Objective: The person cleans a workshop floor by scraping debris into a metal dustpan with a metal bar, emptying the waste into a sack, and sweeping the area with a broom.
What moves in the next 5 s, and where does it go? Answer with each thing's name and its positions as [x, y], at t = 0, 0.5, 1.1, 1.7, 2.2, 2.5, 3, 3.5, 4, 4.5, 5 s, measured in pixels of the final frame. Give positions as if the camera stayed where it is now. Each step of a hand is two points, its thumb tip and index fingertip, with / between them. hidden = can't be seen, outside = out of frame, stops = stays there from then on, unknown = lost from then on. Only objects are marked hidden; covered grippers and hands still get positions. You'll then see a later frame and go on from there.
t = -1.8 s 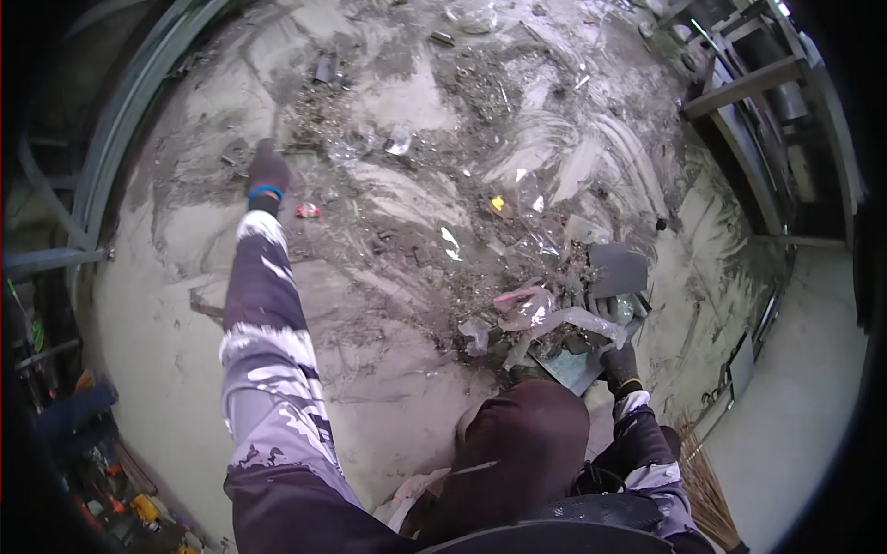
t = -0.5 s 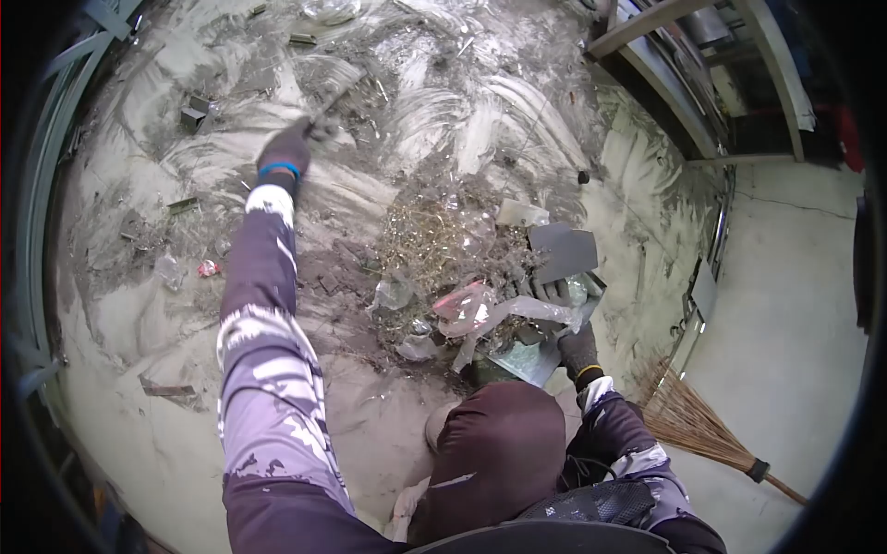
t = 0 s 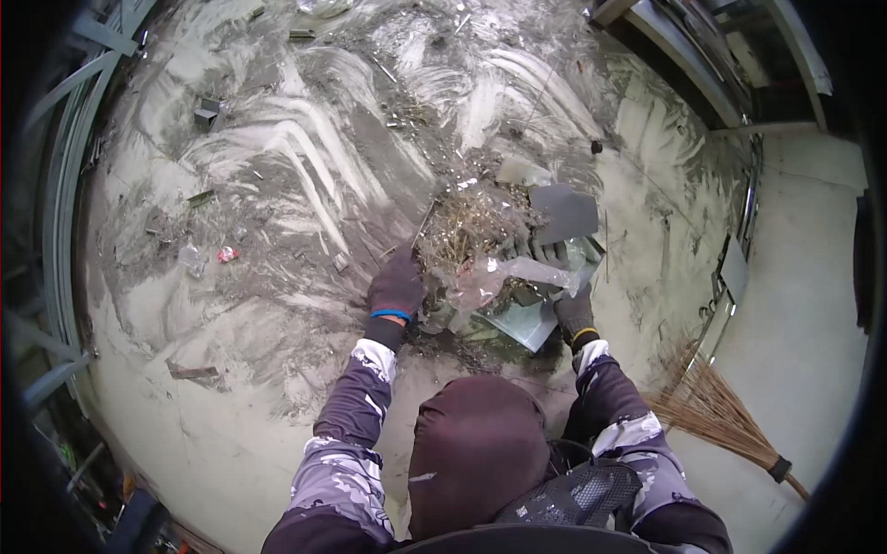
metal dustpan: [534, 302] [535, 312] [546, 309] [520, 295] [516, 283] [510, 301] [490, 384] [523, 452] [531, 440] [501, 478] [488, 470]
long flat metal bar: [423, 226] [442, 273] [508, 307] outside [399, 525] [326, 521] [249, 470] [233, 453] [297, 459] [357, 506] outside
white sack with orange print: [417, 493] [417, 493] [417, 493] [417, 493] [432, 534] [419, 530] [387, 490] [384, 481] [389, 495] [426, 528] [456, 543]
pile of debris and plastic scraps: [488, 249] [521, 263] [507, 260] [443, 237] [431, 235] [431, 260] [397, 349] [443, 431] [435, 432] [424, 471] [407, 470]
left hand: [416, 270]/[408, 244] [456, 293]/[457, 275] [463, 364]/[457, 349] outside [406, 550]/[384, 551] [352, 553]/[339, 548] [296, 501]/[272, 494] [275, 488]/[255, 478] [309, 487]/[292, 478] [387, 525]/[346, 517] outside
right hand: [558, 295]/[577, 279] [556, 314]/[554, 301] [576, 316]/[568, 311] [551, 294]/[536, 288] [547, 277]/[542, 273] [544, 290]/[539, 284] [525, 364]/[514, 356] [548, 437]/[537, 427] [555, 424]/[552, 418] [502, 467]/[496, 456] [493, 450]/[496, 447]

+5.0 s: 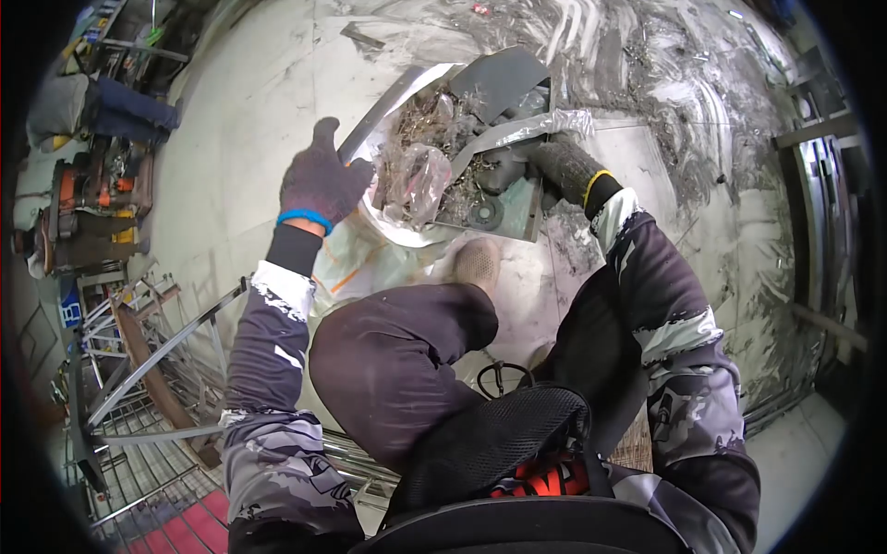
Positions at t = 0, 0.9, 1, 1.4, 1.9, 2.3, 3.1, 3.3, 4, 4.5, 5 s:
metal dustpan: [499, 194] [467, 119] [465, 123] [458, 133] [318, 135] [262, 154] [598, 35] [691, 117] [699, 229] [720, 290] [683, 402]
long flat metal bar: [377, 114] [408, 84] [407, 68] [422, 84] [301, 112] [203, 155] hidden hidden hidden hidden [358, 215]
white sack with orange print: [371, 249] [420, 222] [423, 223] [419, 231] [335, 227] [335, 233] [283, 211] [242, 272] [234, 355] [263, 318] [248, 281]
left hand: [362, 167]/[336, 129] [418, 118]/[391, 122] [427, 116]/[404, 118] [411, 133]/[399, 130] [243, 99]/[239, 97] [226, 194]/[222, 176] [135, 260]/[132, 244] [131, 353]/[120, 343] [127, 378]/[117, 364] [161, 328]/[155, 322] [346, 252]/[344, 254]
right hand: [531, 168]/[532, 175] [478, 152]/[513, 134] [476, 161]/[509, 140] [473, 177]/[509, 141] [387, 168]/[374, 108] [322, 141]/[281, 97] [703, 34]/outside [761, 140]/[764, 91] [752, 262]/[760, 226] [756, 335]/[769, 306] [693, 450]/[707, 438]

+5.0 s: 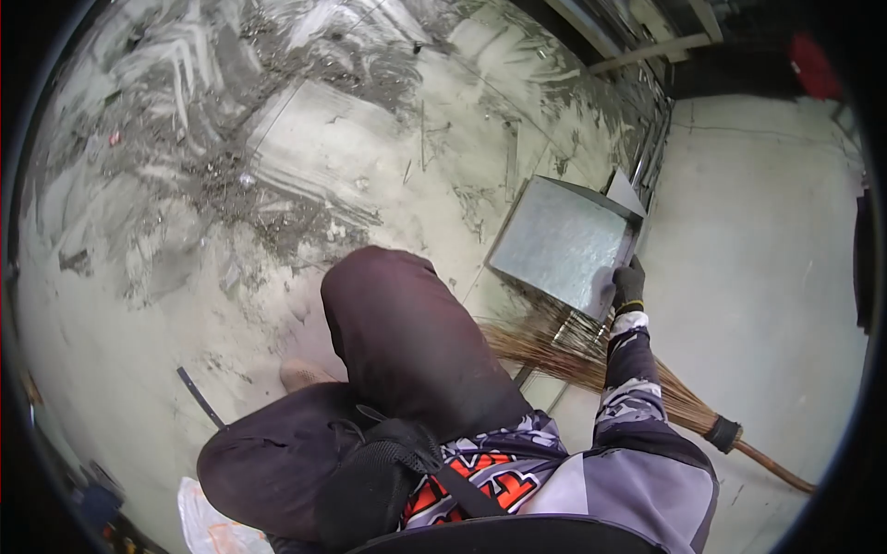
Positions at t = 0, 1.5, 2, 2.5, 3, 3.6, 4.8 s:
metal dustpan: [565, 244] [225, 145] [224, 164] [237, 157] [228, 154] [231, 154] [496, 146]
long flat metal bar: [200, 397] [171, 12] [150, 69] [168, 49] [176, 45] [163, 47] [152, 97]
short metal strip: hidden [397, 45] [383, 66] [421, 104] [448, 130] [415, 95] hidden
left hand: [225, 431]/[226, 432] [179, 81]/[192, 91] [180, 133]/[178, 155] [192, 112]/[190, 133] [193, 103]/[192, 117] [184, 105]/[192, 117] [153, 156]/[159, 184]
right hand: [618, 267]/[619, 244] [419, 74]/[405, 65] [420, 64]/[423, 54] [442, 124]/[443, 112] [466, 133]/[467, 124] [423, 107]/[422, 102] [559, 154]/[555, 137]

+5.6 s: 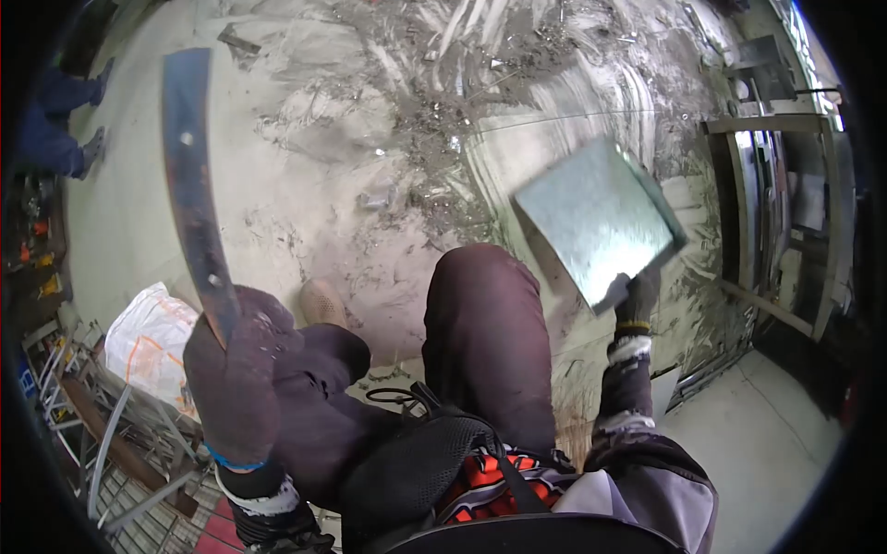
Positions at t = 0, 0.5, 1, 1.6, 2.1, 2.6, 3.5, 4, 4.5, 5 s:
metal dustpan: [596, 222] [541, 398] [462, 183] [435, 356] [411, 130] [333, 257] [438, 374] [449, 296] stops
long flat metal bar: [194, 187] [290, 190] [272, 220] [204, 252] [198, 199] [159, 200] [199, 335] [268, 396] outside outside
left hand: [240, 310]/[257, 317] [272, 271]/[275, 288] [267, 302]/[273, 318] [203, 331]/[212, 347] [173, 251]/[179, 273] [142, 267]/[146, 278] [169, 390]/[176, 392] [233, 450]/[238, 439] outside unknown
right hand: [635, 275]/[642, 257] [554, 455]/[576, 440] [475, 243]/[488, 242] [437, 417]/[467, 409] [420, 190]/[422, 182] [326, 325]/[341, 326] [422, 407]/[441, 407] [386, 394]/[390, 388] outside outside

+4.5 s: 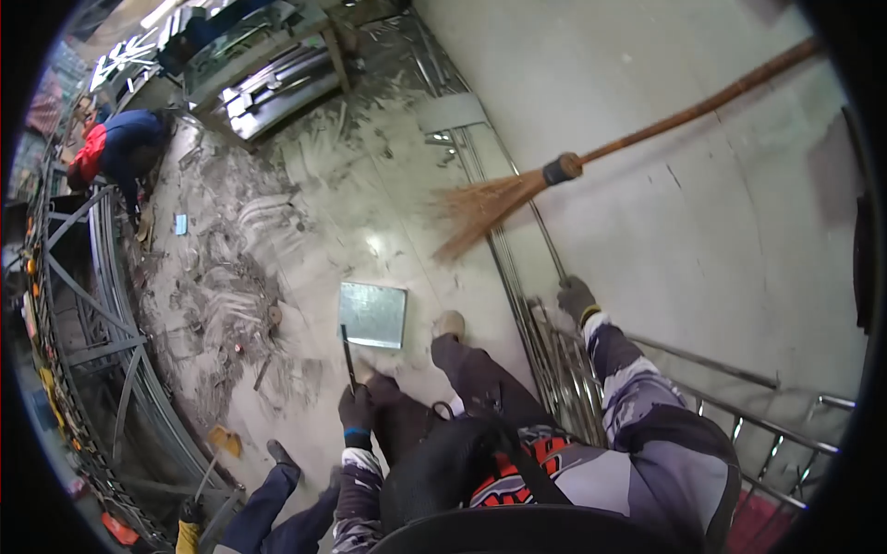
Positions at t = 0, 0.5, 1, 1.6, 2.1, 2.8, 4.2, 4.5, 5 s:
long flat metal bar: [348, 359] [326, 377] [330, 379] [254, 223] [250, 154] [253, 73] hidden hidden hidden
left hand: [361, 389]/[365, 393] [338, 407]/[342, 412] [343, 408]/[340, 414] [254, 251]/[255, 262] [262, 196]/[260, 206] [251, 85]/[246, 99] [237, 123]/[241, 127] [229, 76]/[235, 80] unknown
right hand: [558, 294]/[557, 285] [555, 345]/[555, 342] [635, 225]/[636, 214] [653, 125]/[665, 133] [478, 235]/[480, 238] [462, 33]/[462, 33] outside unknown

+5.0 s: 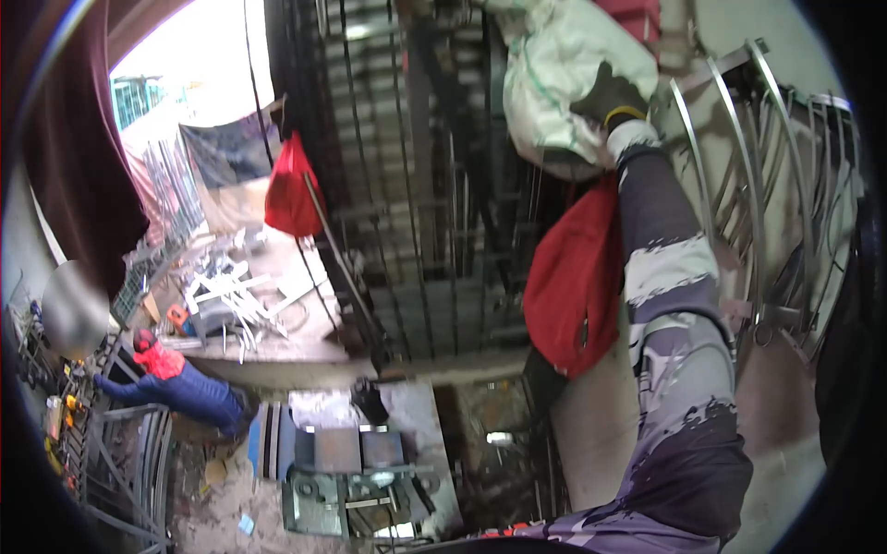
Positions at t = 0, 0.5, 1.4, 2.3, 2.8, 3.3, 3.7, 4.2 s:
white sack with green stripes: hidden hidden [435, 434] outside outside outside outside outside

